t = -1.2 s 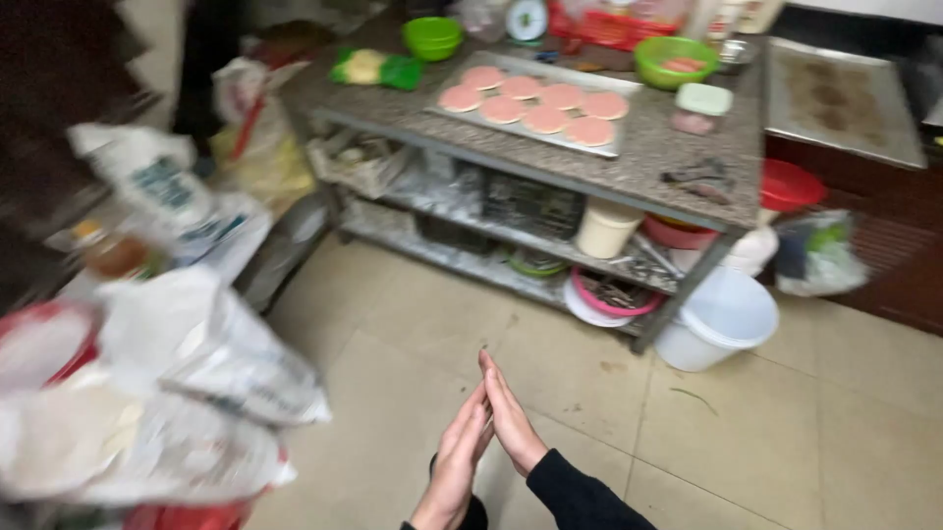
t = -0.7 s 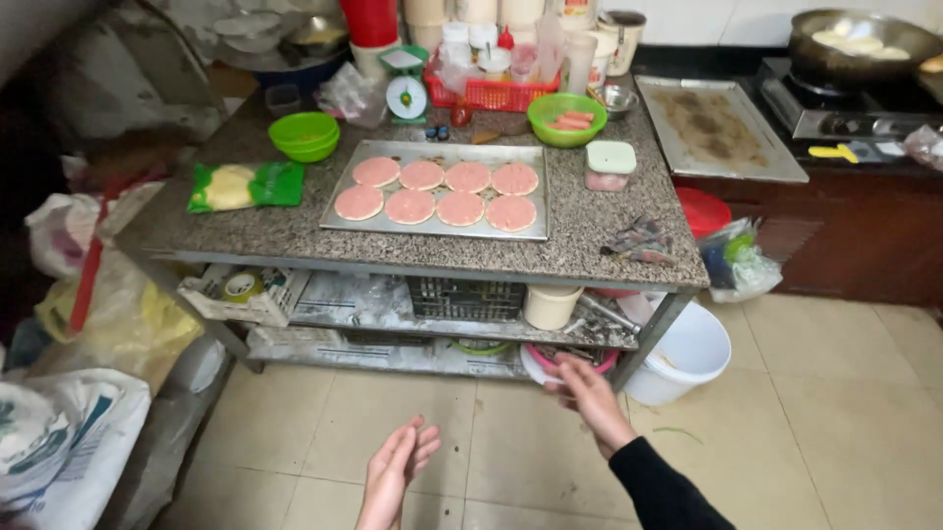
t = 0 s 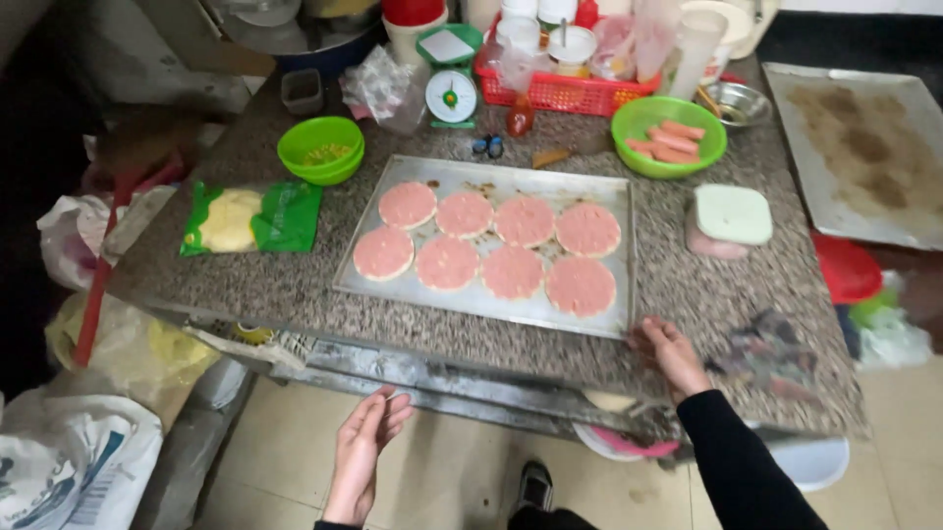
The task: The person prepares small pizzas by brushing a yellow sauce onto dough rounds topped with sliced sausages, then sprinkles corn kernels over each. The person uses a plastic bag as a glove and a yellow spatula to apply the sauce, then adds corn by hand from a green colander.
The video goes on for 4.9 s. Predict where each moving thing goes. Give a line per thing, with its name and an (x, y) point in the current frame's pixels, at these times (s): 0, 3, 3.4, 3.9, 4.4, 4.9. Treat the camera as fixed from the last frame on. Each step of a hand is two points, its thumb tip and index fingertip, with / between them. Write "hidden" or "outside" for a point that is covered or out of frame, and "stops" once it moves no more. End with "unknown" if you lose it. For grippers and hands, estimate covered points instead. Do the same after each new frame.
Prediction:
clear plastic piping bag with yellow sauce: (653, 32) outside (569, 41) (488, 188) (466, 170) (442, 179)
left hand: (381, 401)/(393, 389) outside (538, 60)/(545, 45) (448, 193)/(456, 176) (312, 261)/(300, 240) (295, 239)/(293, 227)
right hand: (647, 321)/(641, 322) (641, 258)/(651, 246) (638, 254)/(637, 236) (475, 242)/(464, 239) (437, 206)/(437, 218) (399, 203)/(397, 212)

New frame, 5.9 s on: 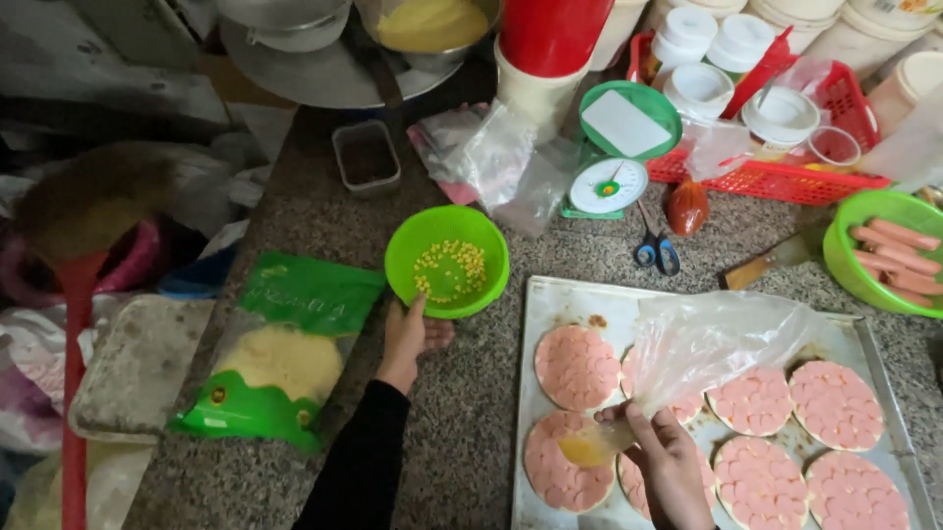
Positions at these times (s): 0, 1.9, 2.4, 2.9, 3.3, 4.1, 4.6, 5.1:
clear plastic piping bag with yellow sauce: (690, 353) hidden (577, 465) (541, 512) (571, 522) outside outside outside
green colander of corn kernels: (446, 262) (443, 235) stops
red plastic sauce bucket: (553, 35) (491, 156) (415, 516) outside (376, 513) stops
round red bucket lid: hidden (498, 112) (403, 483) (379, 510) outside (180, 471) (227, 451) (234, 458)
left hand: (422, 297)/(412, 291) (436, 172)/(428, 164) outside outside outside (251, 528)/(172, 460) (283, 519)/(227, 457) outside

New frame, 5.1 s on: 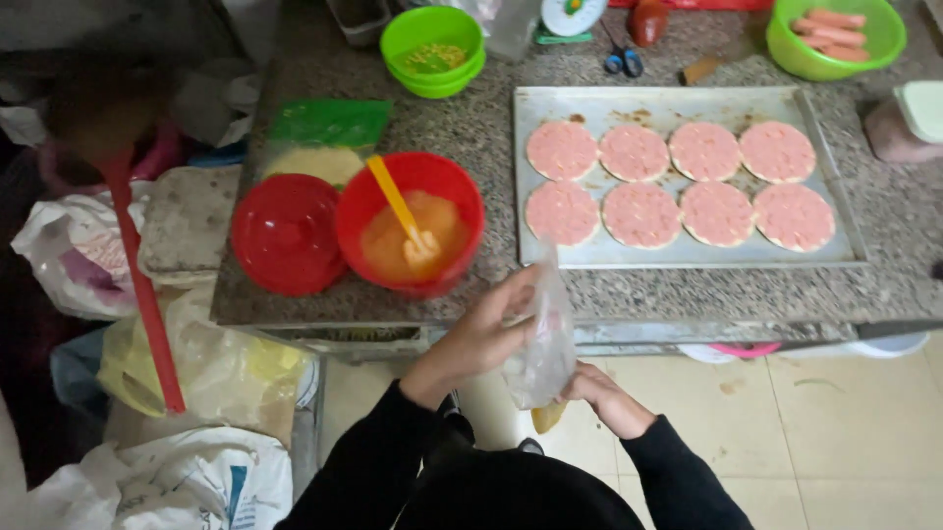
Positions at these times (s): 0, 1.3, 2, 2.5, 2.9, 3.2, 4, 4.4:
clear plastic piping bag with yellow sauce: (542, 342) (619, 413) (667, 400) (716, 400) (820, 454) (822, 419) (657, 352) (577, 308)
left hand: (542, 318)/(547, 271) (561, 370)/(577, 391) (609, 341)/(635, 354) (664, 325)/(685, 335) (700, 380)/(713, 411) (642, 393)/(662, 427) (479, 290)/(473, 301) (420, 209)/(419, 214)
right hand: (563, 394)/(555, 394) (682, 385)/(660, 405) (778, 418)/(745, 377) (703, 420)/(679, 387) outside/(762, 431) outside/(820, 347) (607, 328)/(614, 271) (520, 277)/(541, 235)

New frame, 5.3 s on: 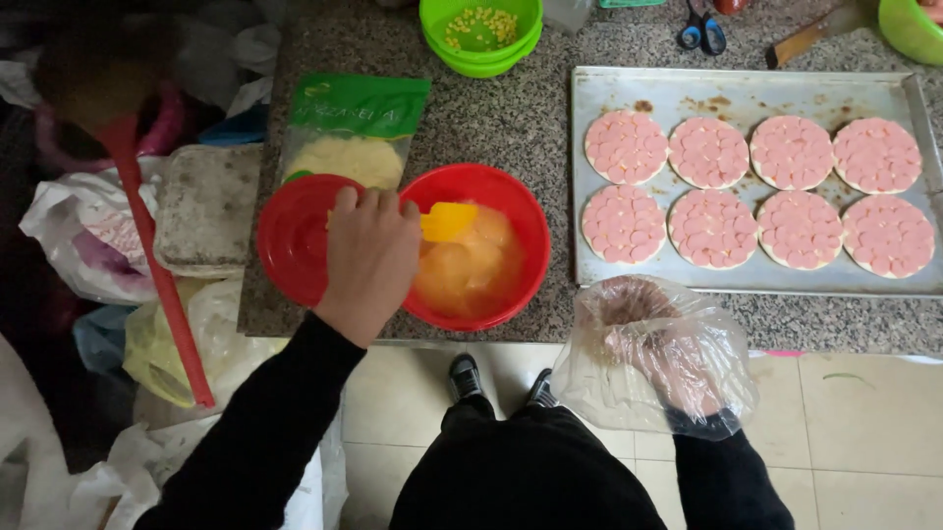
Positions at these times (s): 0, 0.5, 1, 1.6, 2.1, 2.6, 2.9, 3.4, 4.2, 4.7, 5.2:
clear plastic piping bag with yellow sauce: (651, 353) (664, 348) (666, 350) (651, 336) (622, 310) (652, 310) (660, 304) (640, 318) (641, 324) (632, 307) (641, 293)
yellow spatula: (424, 224) (461, 257) (464, 248) (457, 244) (470, 222) (567, 285) (545, 263) (456, 206) (479, 249) (469, 231) (563, 274)
left hand: (411, 227)/(408, 217) (448, 268)/(438, 270) (441, 243)/(437, 263) (431, 247)/(439, 241) (435, 238)/(441, 220) (538, 312)/(546, 286) (475, 281)/(487, 255) (435, 207)/(434, 201) (466, 261)/(466, 255) (445, 244)/(451, 231) (536, 305)/(552, 280)
right hand: (586, 350)/(602, 293) (604, 338)/(619, 283) (604, 340)/(619, 283) (587, 329)/(609, 277) (535, 295)/(570, 247) (576, 288)/(630, 249) (593, 277)/(645, 244) (574, 298)/(631, 258) (582, 303)/(632, 261) (549, 291)/(598, 249) (557, 274)/(621, 238)

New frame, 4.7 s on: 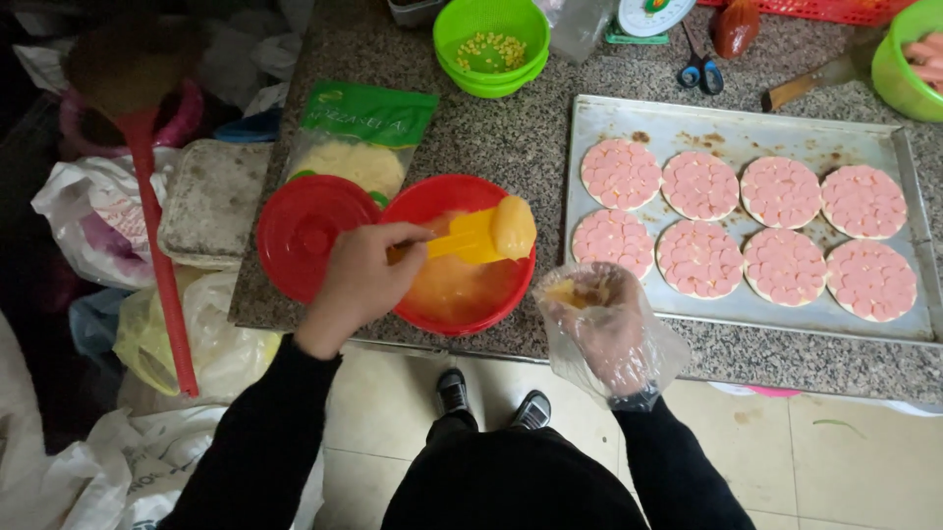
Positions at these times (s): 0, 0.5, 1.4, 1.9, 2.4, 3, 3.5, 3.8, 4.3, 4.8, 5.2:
clear plastic piping bag with yellow sauce: (607, 327) (613, 312) (617, 329) (617, 332) (608, 340) (608, 310) (629, 310) (633, 316) (634, 342) (620, 352) (625, 352)
round red bucket lid: (315, 236) (315, 236) (315, 236) (315, 236) (315, 236) (315, 236) (315, 236) (315, 236) (315, 236) (307, 241) (323, 217)
yellow spatula: (454, 240) (538, 286) (434, 233) (461, 261) (456, 256) (538, 271) (492, 254) (432, 241) (437, 253) stops
left hand: (429, 250)/(437, 239) (507, 313)/(525, 291) (409, 235)/(408, 233) (453, 282)/(440, 281) (430, 252)/(437, 247) (492, 288)/(517, 267) (436, 269)/(452, 249) (408, 247)/(404, 241) (310, 228)/(304, 211) (318, 249)/(299, 234) (326, 236)/(326, 204)
right hand: (527, 305)/(579, 269) (533, 287)/(598, 258) (565, 300)/(625, 269) (568, 308)/(622, 273) (552, 319)/(600, 284) (535, 286)/(597, 251) (574, 281)/(634, 252) (587, 287)/(644, 260) (597, 307)/(651, 285) (588, 314)/(631, 294) (591, 313)/(632, 293)

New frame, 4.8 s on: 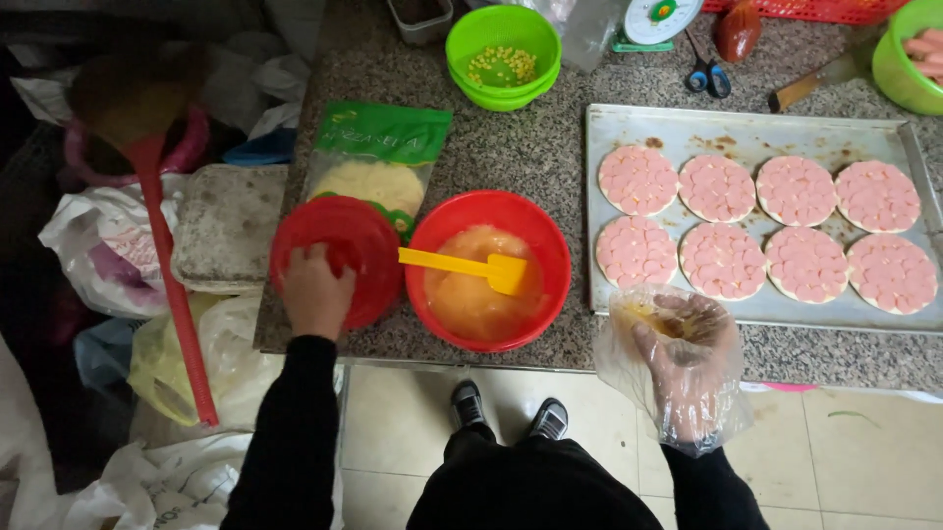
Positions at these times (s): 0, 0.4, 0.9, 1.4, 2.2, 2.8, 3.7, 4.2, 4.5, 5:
clear plastic piping bag with yellow sauce: (670, 361) (675, 360) (698, 375) (775, 416) outside outside outside outside outside outside
round red bucket lid: (336, 262) (366, 240) (481, 268) (486, 260) stops
left hand: (345, 269)/(326, 255) (370, 258)/(367, 226) (488, 268)/(490, 249) (642, 321)/(642, 297) (889, 429)/(891, 441) outside outside outside outside outside
right hand: (636, 324)/(675, 302) (640, 323)/(676, 301) (661, 341)/(697, 316) (730, 387)/(798, 340) outside outside outside outside outside outside

